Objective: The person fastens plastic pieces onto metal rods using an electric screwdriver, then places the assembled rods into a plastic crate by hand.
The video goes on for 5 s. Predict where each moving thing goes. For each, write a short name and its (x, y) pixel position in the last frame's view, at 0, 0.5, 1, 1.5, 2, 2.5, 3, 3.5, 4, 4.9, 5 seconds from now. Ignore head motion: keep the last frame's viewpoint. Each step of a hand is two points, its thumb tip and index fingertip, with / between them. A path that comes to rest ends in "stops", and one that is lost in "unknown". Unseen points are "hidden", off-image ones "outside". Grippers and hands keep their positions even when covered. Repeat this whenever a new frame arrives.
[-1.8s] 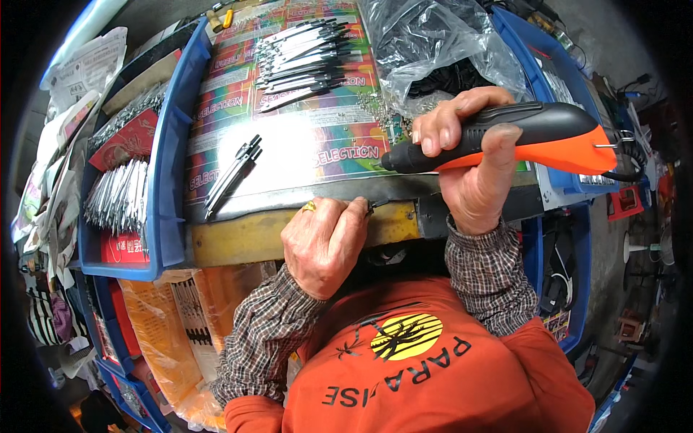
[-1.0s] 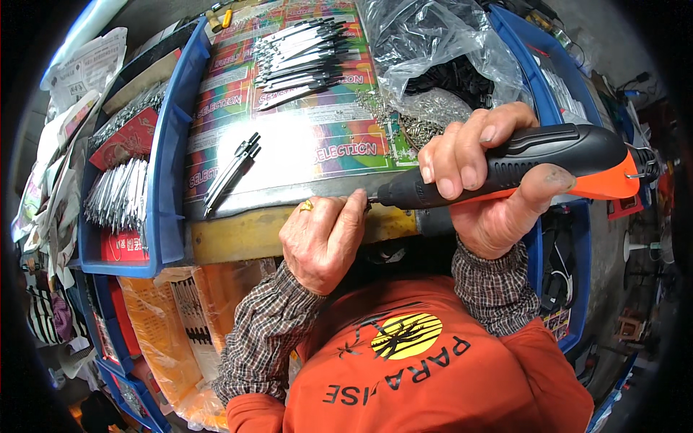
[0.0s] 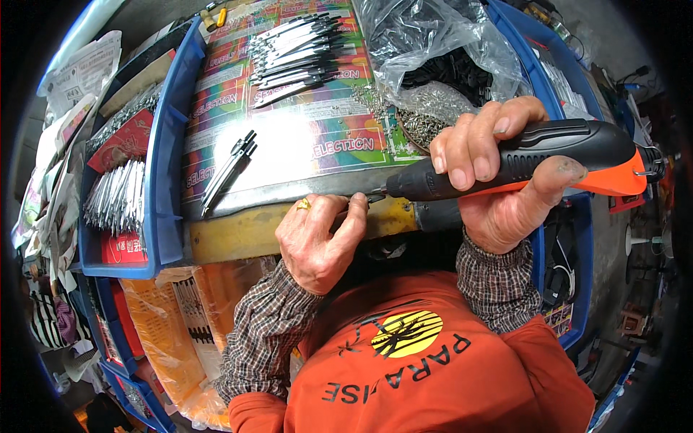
black and orange electric screwdriver: (524, 160) (524, 159) (524, 157) (522, 157) (521, 158) (522, 158) (523, 158) (523, 159) (537, 168) (513, 231) (510, 235)
metal rod with black plastic tip: (338, 212) (338, 210) (339, 210) (339, 211) (339, 212) (339, 213) (341, 213) (341, 213) (340, 212) (351, 261) (354, 261)
left hand: (351, 209)/(359, 198) (347, 218)/(359, 194) (347, 219)/(362, 194) (348, 221)/(363, 196) (352, 217)/(359, 201) (351, 214)/(354, 200) (352, 213)/(355, 198) (348, 215)/(354, 200) (349, 215)/(361, 196) (352, 261)/(355, 248) (356, 257)/(359, 247)

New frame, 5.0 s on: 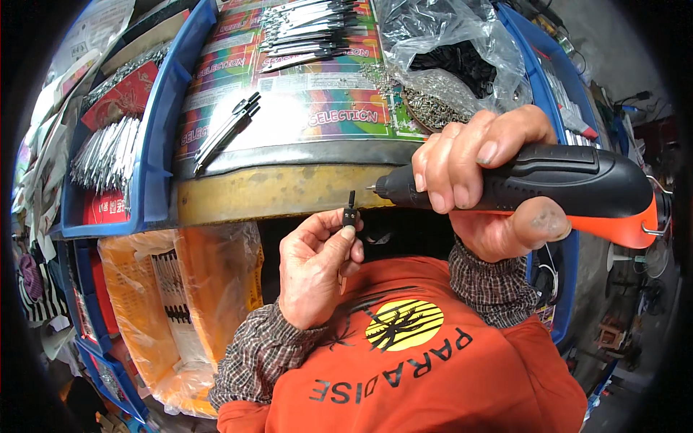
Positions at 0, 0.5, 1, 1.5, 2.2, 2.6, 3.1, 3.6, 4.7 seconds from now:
black and orange electric screwdriver: (525, 186) (509, 191) (494, 195) (482, 203) (468, 193) (464, 200) (450, 199) (423, 190) (527, 196)
metal rod with black plastic tip: (348, 233) (352, 226) (353, 223) (354, 224) (354, 223) (354, 224) (353, 224) (352, 223) (331, 226)
left hand: (351, 229)/(354, 219) (355, 221)/(357, 220) (356, 216)/(358, 216) (358, 217)/(359, 217) (360, 216)/(360, 218) (360, 217)/(361, 218) (360, 216)/(362, 219) (360, 216)/(361, 220) (338, 227)/(324, 205)
right hand: (578, 250)/(498, 147) (564, 267)/(483, 162) (549, 262)/(464, 165) (498, 294)/(448, 186) (450, 303)/(402, 178) (503, 297)/(415, 160) (502, 302)/(413, 154) (387, 269)/(353, 168) (563, 286)/(486, 163)

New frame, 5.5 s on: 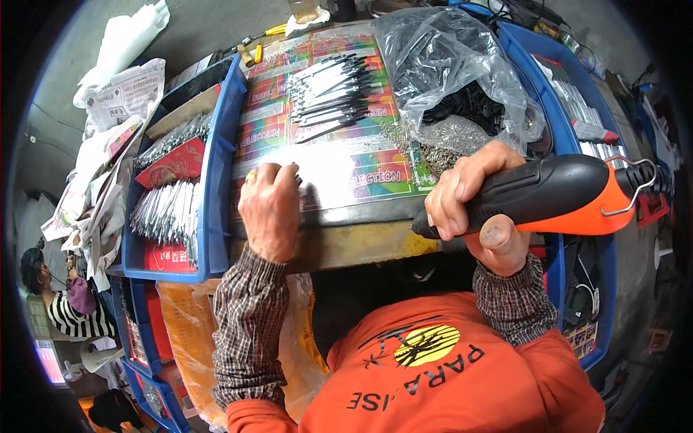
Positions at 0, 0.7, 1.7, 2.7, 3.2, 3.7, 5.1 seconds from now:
black and orange electric screwdriver: (531, 198) (536, 175) (520, 156) (523, 144) (529, 152) (530, 151) (548, 169)
metal rod with black plastic tip: (275, 193) hidden (276, 209) stops
metal rod with black plastic tip: (327, 130) (332, 128) (353, 174) (377, 203) (380, 199) (380, 197) (384, 201)
left hand: (287, 183)/(292, 168) (344, 131)/(338, 124) (369, 174)/(365, 166) (395, 202)/(397, 194) (397, 199)/(401, 182) (396, 201)/(405, 182) (395, 199)/(401, 186)
right hand: (495, 234)/(470, 183) (524, 194)/(491, 158) (513, 157)/(482, 135) (531, 143)/(500, 120) (540, 155)/(504, 128) (567, 157)/(506, 128) (568, 177)/(529, 141)

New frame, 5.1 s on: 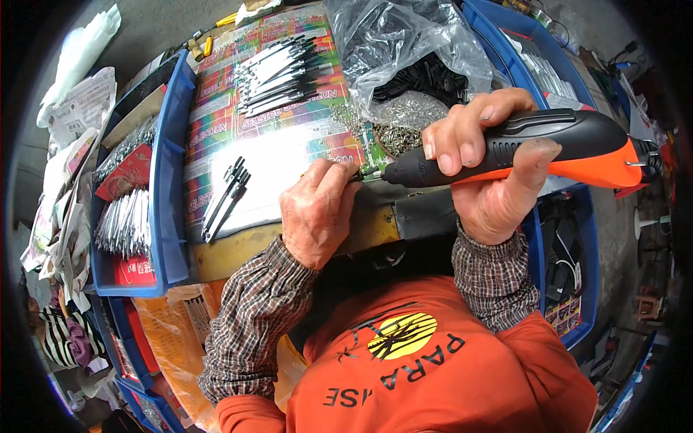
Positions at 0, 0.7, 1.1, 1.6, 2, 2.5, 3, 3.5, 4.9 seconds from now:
black and orange electric screwdriver: (518, 145) (479, 217) (453, 242) (441, 245) (432, 248) (417, 257) (389, 269) (365, 275) (349, 267)
metal rod with black plastic tip: (336, 188) (328, 267) (341, 272) (347, 267) (346, 263) stops
left hand: (349, 185)/(353, 171) (331, 263)/(333, 248) (341, 266)/(342, 258) (348, 264)/(350, 257) (346, 259)/(349, 254) (347, 256)/(352, 256) stops
right hand: (543, 155)/(493, 113) (547, 255)/(453, 170) (511, 297)/(422, 199) unknown

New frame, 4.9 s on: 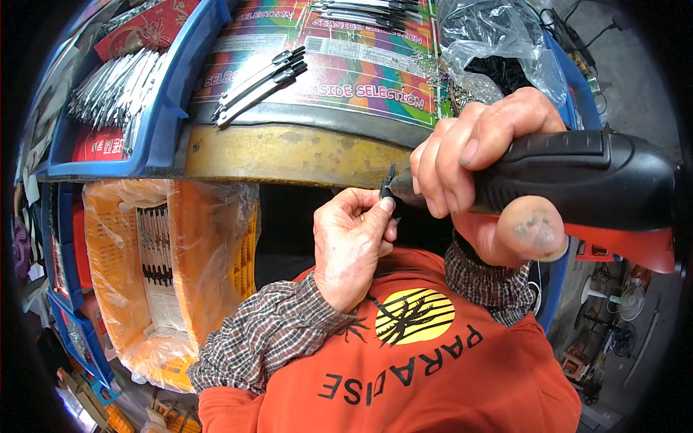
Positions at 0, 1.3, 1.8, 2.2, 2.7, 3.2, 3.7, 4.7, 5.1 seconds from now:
black and orange electric screwdriver: (536, 184) (591, 196) (602, 180) (599, 168) (596, 166) (600, 157) (582, 141) (582, 134) (580, 144)
metal rod with black plastic tip: (383, 207) (274, 128) (266, 77) hidden hidden hidden hidden (267, 101) (267, 101)
metal rod with black plastic tip: hidden hidden hidden hidden outside outside (365, 53) (382, 148) (377, 151)
left hand: (391, 200)/(391, 204) (283, 132)/(288, 117) (275, 71)/(287, 61) (359, 13)/(362, 5) (392, 0)/outside outside (385, 55)/(380, 46) (394, 157)/(407, 141) (390, 156)/(403, 144)
right hand: (481, 262)/(452, 145) (607, 232)/(550, 151) (582, 197)/(557, 140) (582, 179)/(557, 133) (584, 173)/(552, 136) (590, 159)/(566, 121) (552, 117)/(551, 100) (590, 132)/(556, 101) (621, 169)/(570, 113)

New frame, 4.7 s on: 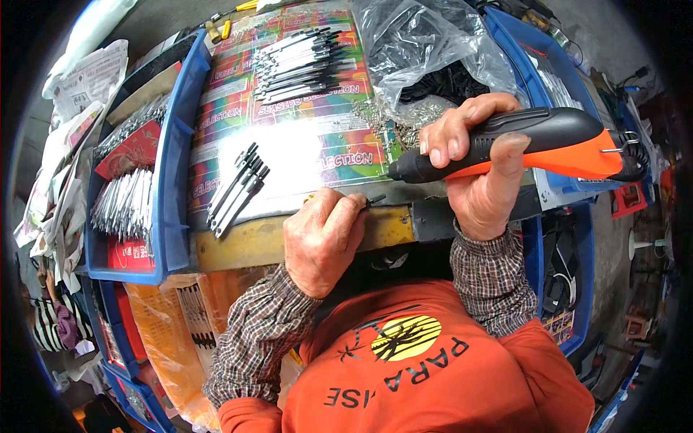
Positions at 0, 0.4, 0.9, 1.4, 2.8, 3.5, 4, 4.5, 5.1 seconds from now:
black and orange electric screwdriver: (511, 142) (504, 162) (508, 168) (511, 168) hidden hidden (522, 176) (529, 195) (505, 233)
metal rod with black plastic tip: (341, 213) (339, 216) (338, 216) (339, 215) (344, 216) (345, 220) (347, 220) (348, 237) (345, 269)
left hand: (356, 215)/(359, 202) (353, 215)/(356, 205) (353, 214)/(355, 196) (353, 213)/(361, 195) (354, 218)/(365, 203) (356, 221)/(368, 205) (355, 221)/(369, 203) (362, 233)/(366, 215) (349, 264)/(352, 253)
right hand: (514, 141)/(475, 115) (563, 170)/(488, 126) (575, 180)/(493, 132) (583, 180)/(501, 133) unknown

